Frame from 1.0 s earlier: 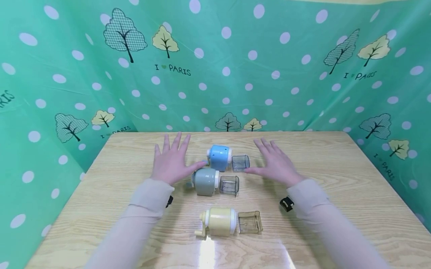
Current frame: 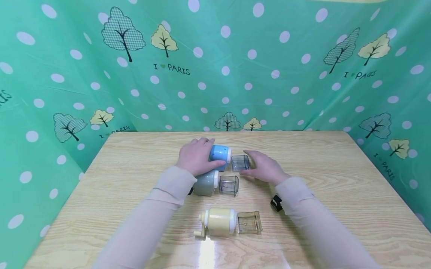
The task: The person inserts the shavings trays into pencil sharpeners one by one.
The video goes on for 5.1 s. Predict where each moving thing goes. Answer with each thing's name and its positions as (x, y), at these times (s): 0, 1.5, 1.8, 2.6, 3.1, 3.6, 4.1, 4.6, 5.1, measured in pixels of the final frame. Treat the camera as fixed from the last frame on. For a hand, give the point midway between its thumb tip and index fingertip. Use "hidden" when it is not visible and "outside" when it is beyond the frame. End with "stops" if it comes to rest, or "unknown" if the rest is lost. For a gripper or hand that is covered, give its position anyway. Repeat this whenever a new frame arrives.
right hand: (240, 161) (242, 163) (241, 163) (236, 163) (234, 163) (233, 162) stops

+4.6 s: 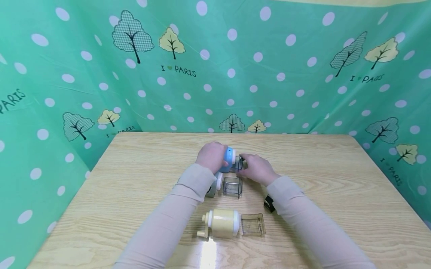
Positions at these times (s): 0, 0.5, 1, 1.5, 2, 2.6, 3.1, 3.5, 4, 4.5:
right hand: (236, 164) (235, 165) (233, 165) (231, 164) (231, 165) (230, 166) (229, 166) (228, 166) (228, 167) (230, 163)

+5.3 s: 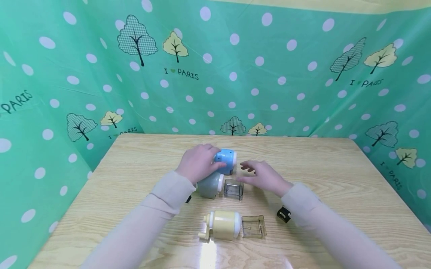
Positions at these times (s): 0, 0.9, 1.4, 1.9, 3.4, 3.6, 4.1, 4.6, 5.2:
left hand: (221, 159) (221, 174) (217, 182) (215, 184) stops
right hand: (236, 172) (235, 189) (234, 191) (234, 192) (234, 191) (234, 191) (231, 191) stops

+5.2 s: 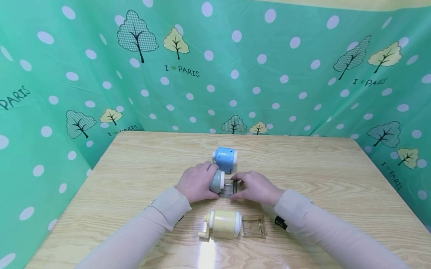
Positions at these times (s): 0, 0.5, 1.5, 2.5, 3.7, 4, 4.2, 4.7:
right hand: (228, 191) (228, 190) (225, 189) (226, 189) (221, 190) stops

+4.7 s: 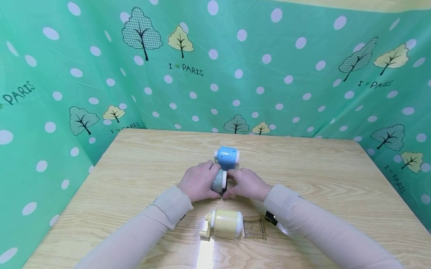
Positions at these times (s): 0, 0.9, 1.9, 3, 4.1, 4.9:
left hand: (217, 185) (217, 186) (216, 187) (219, 184) (225, 183) (234, 216)
right hand: (220, 188) (221, 188) (221, 189) (219, 187) (238, 186) (253, 214)

